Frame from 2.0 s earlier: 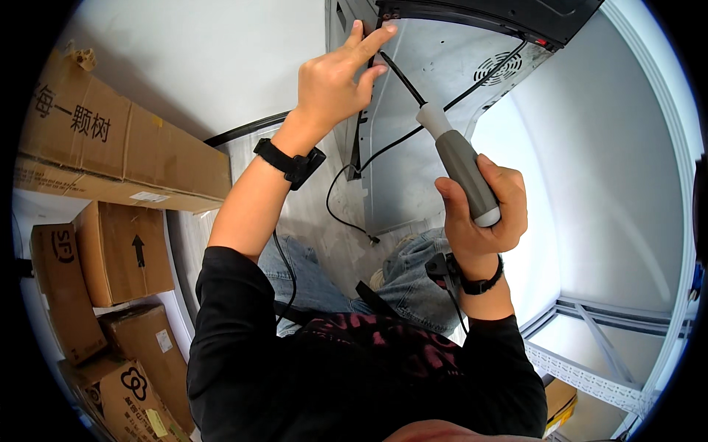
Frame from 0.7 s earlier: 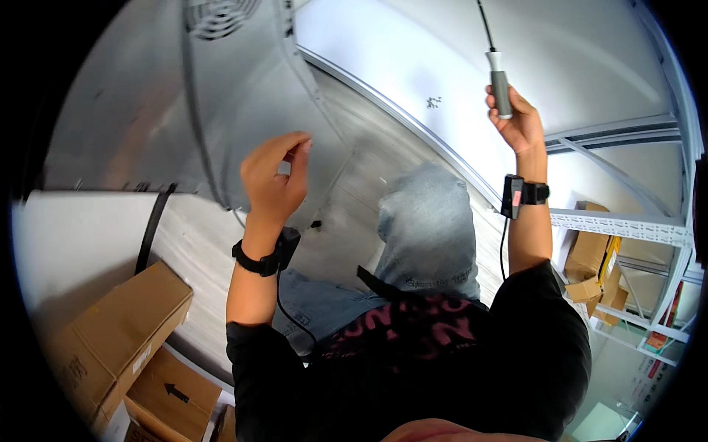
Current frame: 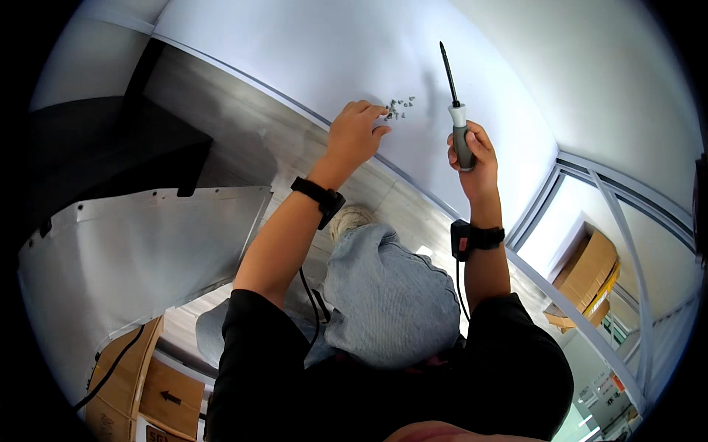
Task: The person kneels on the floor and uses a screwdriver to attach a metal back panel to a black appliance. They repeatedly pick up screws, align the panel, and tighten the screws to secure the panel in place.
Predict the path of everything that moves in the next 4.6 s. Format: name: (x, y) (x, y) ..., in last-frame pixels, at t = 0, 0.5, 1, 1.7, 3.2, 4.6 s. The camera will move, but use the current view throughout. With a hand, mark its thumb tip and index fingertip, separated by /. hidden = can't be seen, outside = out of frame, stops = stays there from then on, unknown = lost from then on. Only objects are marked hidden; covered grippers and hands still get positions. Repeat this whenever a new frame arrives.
gray-handled screwdriver: (458, 115) (442, 125) (333, 141) (234, 140) (115, 328) (80, 377)
small metal screw: hidden (383, 114) (232, 137) (122, 187) hidden hidden
left hand: (384, 126)/(382, 114) (376, 114)/(375, 113) (223, 140)/(231, 137) (111, 194)/(119, 178) unknown
right hand: (471, 132)/(461, 122) (453, 144)/(447, 129) (365, 152)/(352, 132) (284, 151)/(264, 113) (234, 382)/(221, 438) unknown

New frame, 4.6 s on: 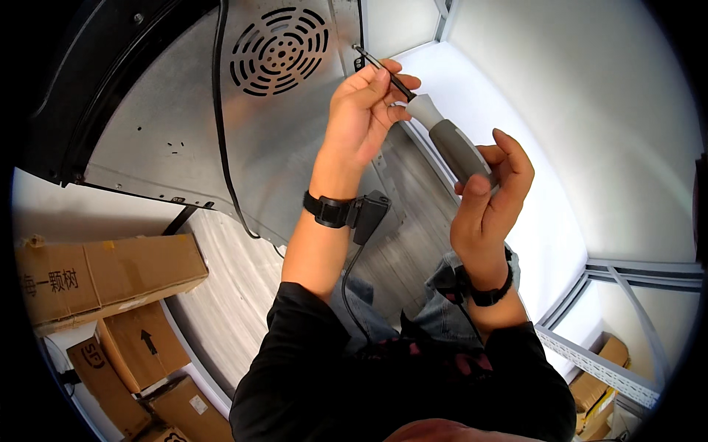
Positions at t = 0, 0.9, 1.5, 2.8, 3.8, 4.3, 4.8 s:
gray-handled screwdriver: (426, 114) (427, 109) (418, 108) (517, 181) (477, 205) (423, 179) (425, 174)
small metal screw: hidden hidden hidden hidden (434, 171) (365, 167) (363, 163)
left hand: (381, 63)/(397, 66) (381, 62)/(401, 69) (369, 66)/(389, 65) (464, 186)/(469, 180) (426, 170)/(432, 168) (357, 167)/(364, 163) (354, 164)/(363, 160)
right hand: (461, 175)/(495, 137) (463, 158)/(497, 123) (437, 170)/(478, 138) (523, 199)/(520, 193) (491, 218)/(490, 208) (446, 189)/(441, 179) (449, 182)/(443, 173)

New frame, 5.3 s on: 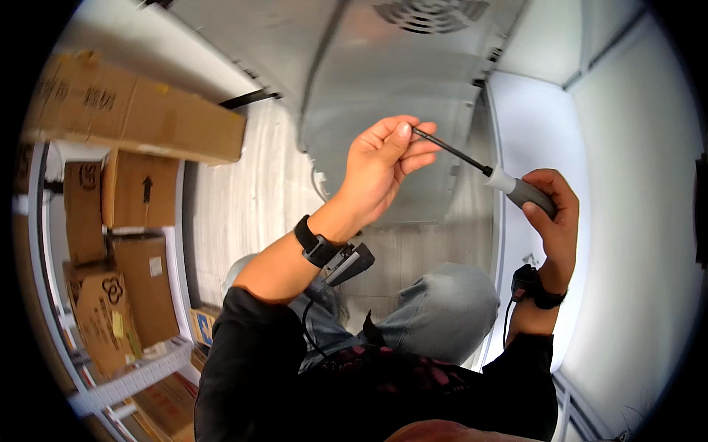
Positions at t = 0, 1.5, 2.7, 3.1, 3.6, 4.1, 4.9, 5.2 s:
gray-handled screwdriver: (499, 179) (289, 160) (274, 150) (273, 149) (272, 151) (269, 150) (334, 189) (505, 245)
small metal screw: (412, 128) (271, 60) (246, 61) (254, 60) (255, 59) (248, 60) hidden hidden
left hand: (398, 122)/(413, 121) (278, 65)/(296, 65) (278, 80)/(294, 91) (278, 78)/(292, 87) (277, 78)/(288, 85) (273, 78)/(284, 81) (311, 107)/(317, 119) (472, 172)/(474, 174)
right hand: (522, 202)/(525, 181) (278, 215)/(301, 208) (262, 219)/(280, 204) (264, 215)/(288, 196) (263, 210)/(292, 193) (247, 210)/(285, 190) (338, 260)/(370, 243) (497, 286)/(512, 276)

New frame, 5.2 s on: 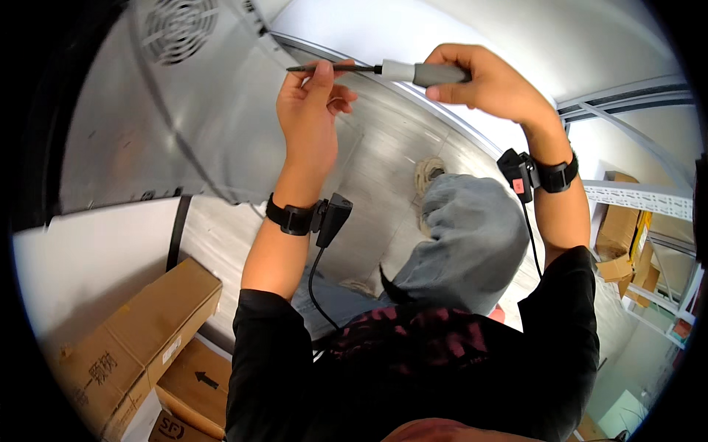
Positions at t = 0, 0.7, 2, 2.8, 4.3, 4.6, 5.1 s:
gray-handled screwdriver: (396, 71) (469, 75) (454, 84) (373, 92) (246, 210) (242, 206) (240, 212)
small metal screw: hidden hidden (399, 68) (308, 116) (177, 185) (175, 185) (171, 193)
left hand: (323, 66)/(328, 68) (421, 83)/(423, 78) (397, 69)/(398, 66) (300, 119)/(305, 113) (184, 186)/(190, 173) (183, 184)/(189, 172) (187, 185)/(200, 175)
right hand: (428, 93)/(428, 79) (475, 87)/(471, 89) (465, 97)/(462, 85) (398, 93)/(379, 80) (272, 239)/(273, 214) (267, 236)/(268, 212) (266, 252)/(262, 212)

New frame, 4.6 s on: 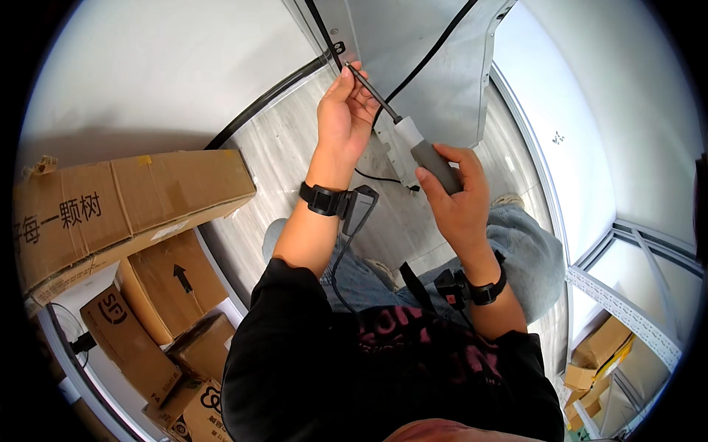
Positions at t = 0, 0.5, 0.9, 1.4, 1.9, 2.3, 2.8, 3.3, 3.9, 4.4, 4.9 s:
gray-handled screwdriver: (407, 131) (402, 134) (399, 133) (398, 133) (397, 130) (389, 132) (399, 136) (555, 135) (579, 145) (561, 156) (533, 135)
small metal screw: hidden hidden hidden hidden hidden hidden hidden hidden hidden (540, 136) (508, 89)
left hand: (344, 69)/(358, 65) (350, 74)/(368, 75) (361, 82)/(380, 89) (365, 81)/(379, 97) (363, 85)/(378, 89) (358, 82)/(367, 91) (362, 91)/(375, 94) (513, 105)/(519, 100) (533, 128)/(534, 123) (537, 135)/(537, 131) (504, 89)/(509, 90)
right hand: (421, 173)/(437, 153) (411, 187)/(437, 149) (419, 182)/(437, 158) (433, 175)/(430, 164) (421, 183)/(427, 172) (411, 182)/(423, 162) (449, 170)/(427, 189) (570, 174)/(572, 151) (579, 159)/(577, 156) (561, 169)/(559, 165) (541, 152)/(540, 139)

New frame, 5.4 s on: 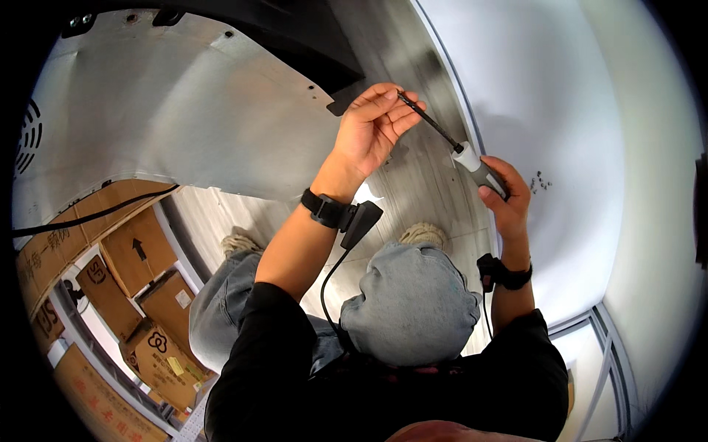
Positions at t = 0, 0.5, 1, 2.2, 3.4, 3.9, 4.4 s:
gray-handled screwdriver: (466, 157) (478, 174) (550, 277) (371, 134) (364, 141) (357, 148) (353, 134)
small metal screw: (398, 93) (382, 81) (345, 42) outside (139, 20) (126, 30) outside
left hand: (387, 90)/(400, 89) (369, 77)/(383, 79) (323, 40)/(360, 41) outside outside outside outside/(346, 10)
right hand: (480, 189)/(485, 161) (491, 212)/(508, 177) (550, 338)/(594, 329) (375, 259)/(423, 242) (372, 280)/(444, 290) (365, 291)/(460, 284) (374, 258)/(476, 219)

